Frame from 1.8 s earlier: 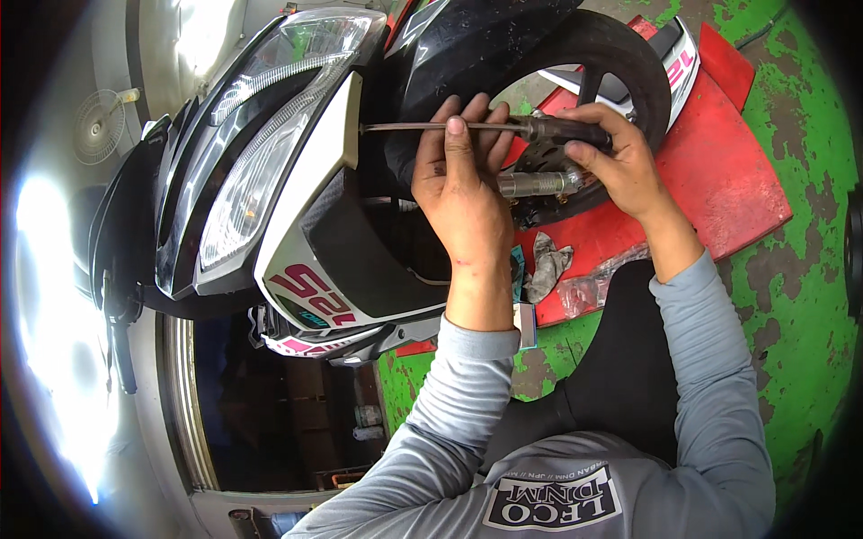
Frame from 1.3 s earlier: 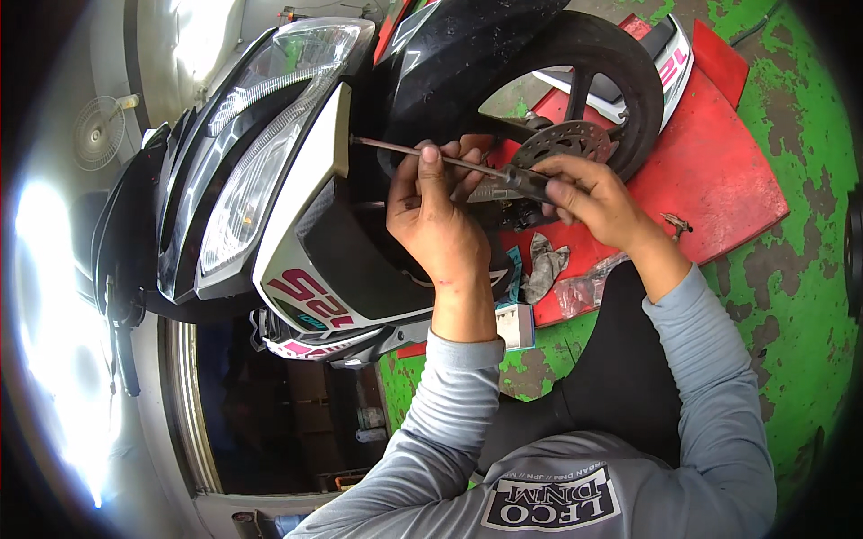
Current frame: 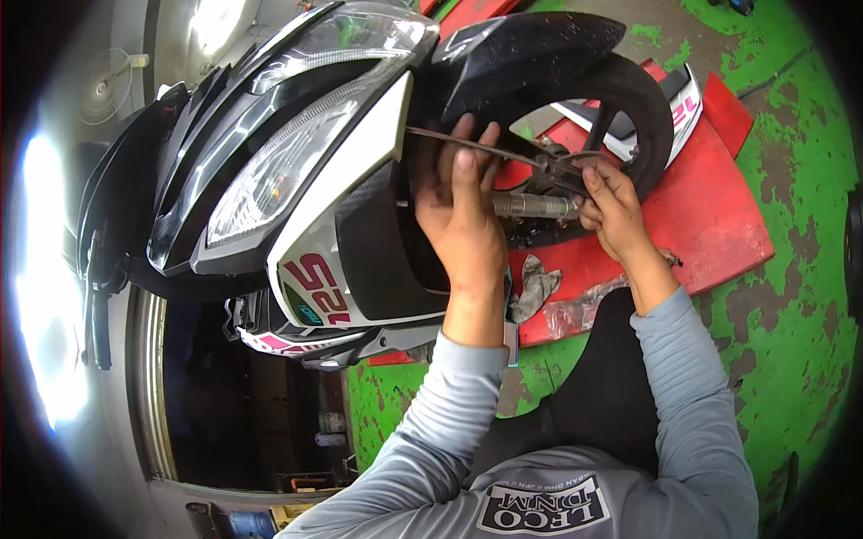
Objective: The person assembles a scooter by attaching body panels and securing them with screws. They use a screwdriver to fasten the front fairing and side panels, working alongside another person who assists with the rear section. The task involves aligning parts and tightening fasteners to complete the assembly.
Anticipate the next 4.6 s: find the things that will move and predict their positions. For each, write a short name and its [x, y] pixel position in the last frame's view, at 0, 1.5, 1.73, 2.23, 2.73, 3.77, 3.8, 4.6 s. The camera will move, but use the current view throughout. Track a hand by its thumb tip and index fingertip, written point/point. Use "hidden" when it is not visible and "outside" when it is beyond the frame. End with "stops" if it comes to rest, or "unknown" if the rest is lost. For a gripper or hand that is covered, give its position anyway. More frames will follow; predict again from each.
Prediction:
long black-handled screwdriver: [519, 158] [714, 313] [651, 323] [549, 348] [472, 375] [414, 359] [414, 359] [398, 369]
left hand: [446, 155]/[441, 126] [552, 349]/[549, 348] [513, 338]/[513, 335] [527, 328]/[525, 323] [537, 330]/[536, 320] [516, 347]/[517, 332] [510, 350]/[511, 334] [415, 331]/[413, 327]
right hand: [586, 175]/[571, 171] [698, 332]/[712, 290] [611, 342]/[629, 305] [522, 366]/[542, 338] [468, 397]/[466, 379] [420, 375]/[417, 355] [421, 375]/[417, 355] [407, 386]/[406, 365]

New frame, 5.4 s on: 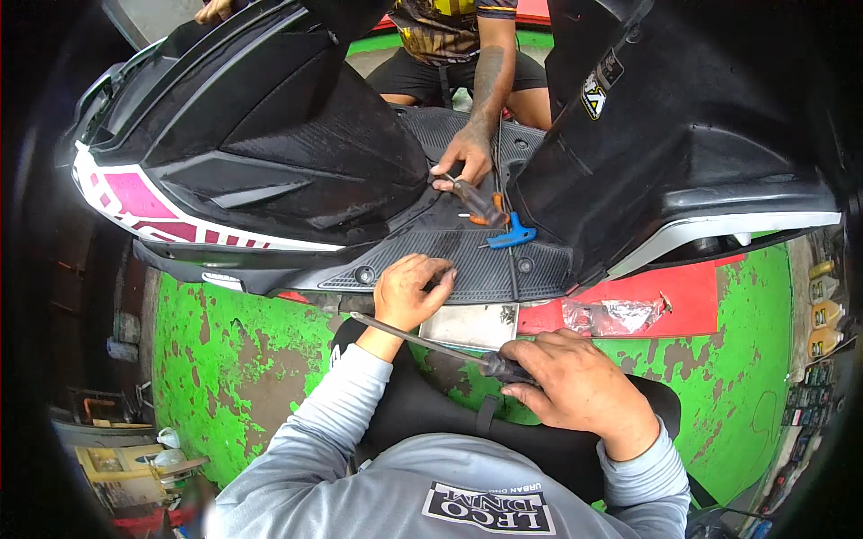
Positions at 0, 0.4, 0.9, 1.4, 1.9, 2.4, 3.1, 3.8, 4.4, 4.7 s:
long black-handled screwdriver: [465, 356] [467, 352] [471, 350] [478, 345] [525, 316] [526, 284] [510, 297] [534, 286] [517, 339] [490, 328]
left hand: [451, 275]/[446, 268] [452, 273]/[446, 266] [450, 272]/[446, 264] [454, 273]/[448, 264] [468, 270]/[458, 262] [464, 264]/[453, 265] [467, 264]/[458, 261] [464, 267]/[455, 260] [454, 267]/[451, 262] [452, 270]/[447, 265]
right hand: [514, 390]/[514, 352] [516, 388]/[518, 351] [518, 389]/[520, 352] [523, 381]/[526, 345] [539, 377]/[535, 330] [541, 334]/[539, 300] [518, 345]/[524, 310] [525, 337]/[521, 303] [531, 363]/[521, 332] [533, 374]/[527, 337]

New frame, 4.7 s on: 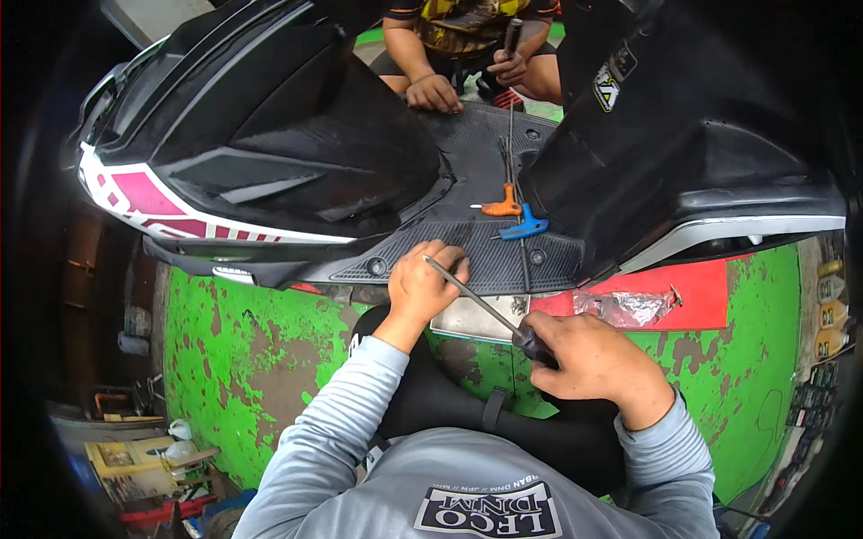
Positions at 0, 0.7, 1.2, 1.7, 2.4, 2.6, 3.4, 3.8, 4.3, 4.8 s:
long black-handled screwdriver: [502, 321] [505, 249] [478, 242] [466, 247] [449, 244] [452, 248] [420, 209] stops
left hand: [463, 262]/[459, 257] [456, 265]/[454, 260] [456, 266]/[452, 262] [442, 255]/[445, 249] [425, 210]/[446, 160] [417, 203]/[441, 164] [420, 177]/[444, 150] [414, 185]/[438, 148] [428, 184]/[445, 163] [426, 184]/[447, 162]
right hand: [543, 368]/[538, 331] [520, 290]/[517, 245] [484, 281]/[489, 242] [459, 272]/[471, 241] [441, 288]/[459, 241] [440, 299]/[454, 247] [390, 233]/[413, 218] [380, 227]/[415, 215] stops

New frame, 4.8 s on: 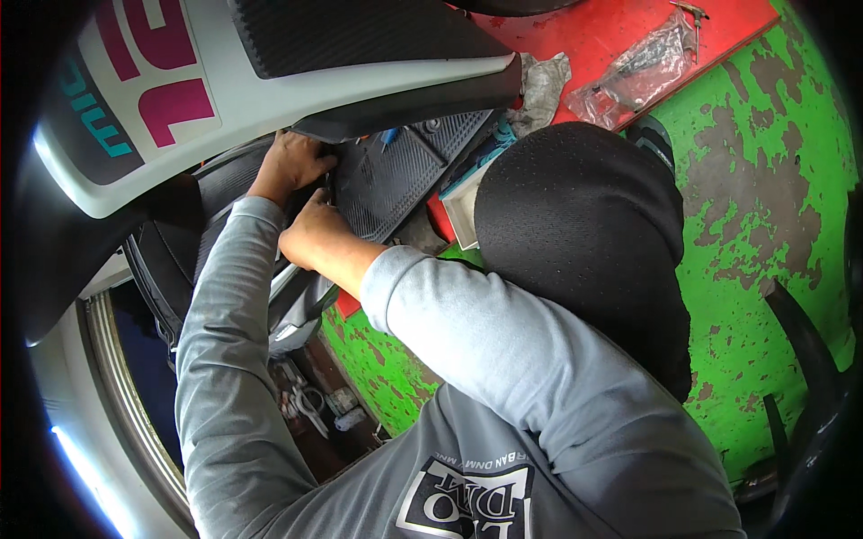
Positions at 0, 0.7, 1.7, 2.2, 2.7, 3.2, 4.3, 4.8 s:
long black-handled screwdriver: [328, 191] [327, 190] [328, 190] [326, 189] [368, 205] [377, 206] [254, 284] [220, 396]
left hand: [330, 161]/[332, 128] [332, 162]/[334, 131] [334, 155]/[324, 141] [309, 145]/[305, 126] [334, 255]/[321, 236] [379, 231]/[358, 207] [304, 339]/[293, 293] [240, 412]/[226, 416]
right hand: [295, 235]/[332, 194] [299, 236]/[337, 188] [301, 241]/[336, 192] [309, 244]/[338, 196] [389, 239]/[377, 187] [420, 247]/[390, 190] [291, 327]/[282, 307] [192, 373]/[202, 372]

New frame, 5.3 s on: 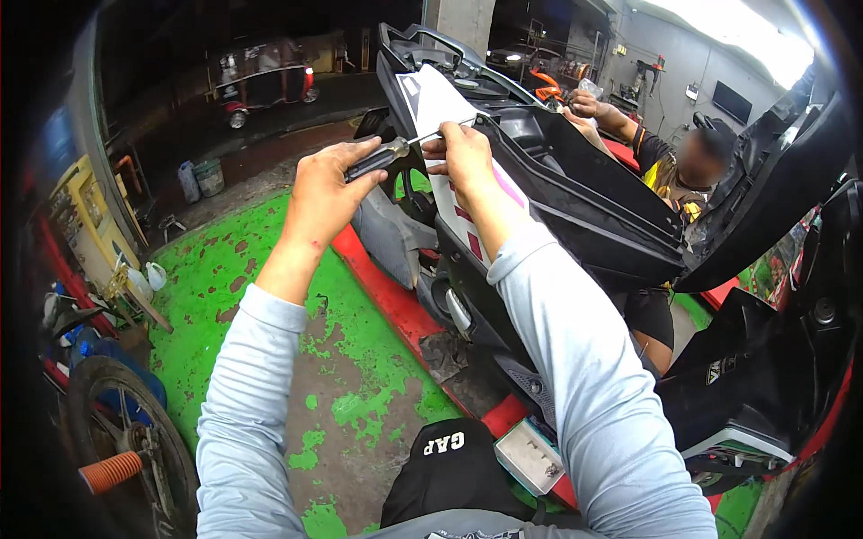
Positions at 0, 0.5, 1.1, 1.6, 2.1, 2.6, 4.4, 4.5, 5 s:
long black-handled screwdriver: [409, 144] [411, 141] [410, 122] [408, 122] [408, 126] [408, 125] [422, 134] [425, 149] [482, 225]
left hand: [381, 176]/[376, 136] [382, 171]/[383, 130] [388, 136]/[391, 105] [403, 114]/[385, 121] [375, 151]/[380, 116] [380, 115]/[372, 125] [354, 113]/[366, 113] [340, 122]/[359, 124] [488, 124]/[474, 120]
right hand: [446, 125]/[431, 137] [449, 124]/[432, 137] [447, 115]/[429, 132] [447, 119]/[428, 130] [446, 116]/[433, 108] [447, 117]/[429, 113] [453, 112]/[439, 119] [459, 111]/[447, 129] [480, 167]/[470, 186]

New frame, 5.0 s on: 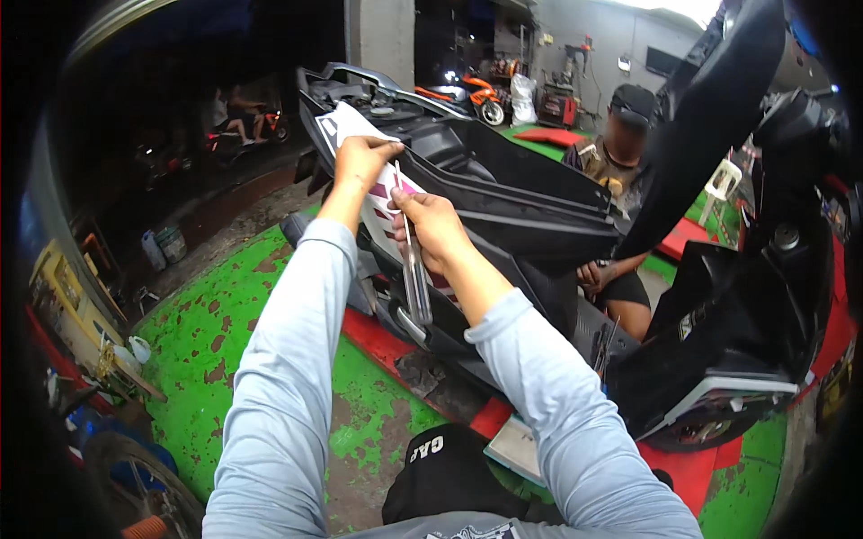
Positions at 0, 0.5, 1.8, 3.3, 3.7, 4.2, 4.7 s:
long black-handled screwdriver: [409, 243] [533, 423] [563, 495] [583, 476] [585, 470] [567, 463] [562, 454]
left hand: [401, 147]/[389, 146] [382, 145]/[375, 149] [570, 381]/[571, 368] [577, 407]/[577, 400] [571, 374]/[570, 359] [544, 407]/[548, 398] [539, 405]/[541, 394]
right hand: [395, 190]/[390, 209] [519, 416]/[516, 417] [538, 503]/[541, 499] [570, 483]/[568, 478] [572, 478]/[568, 471] [560, 478]/[556, 473] [558, 472]/[554, 466]

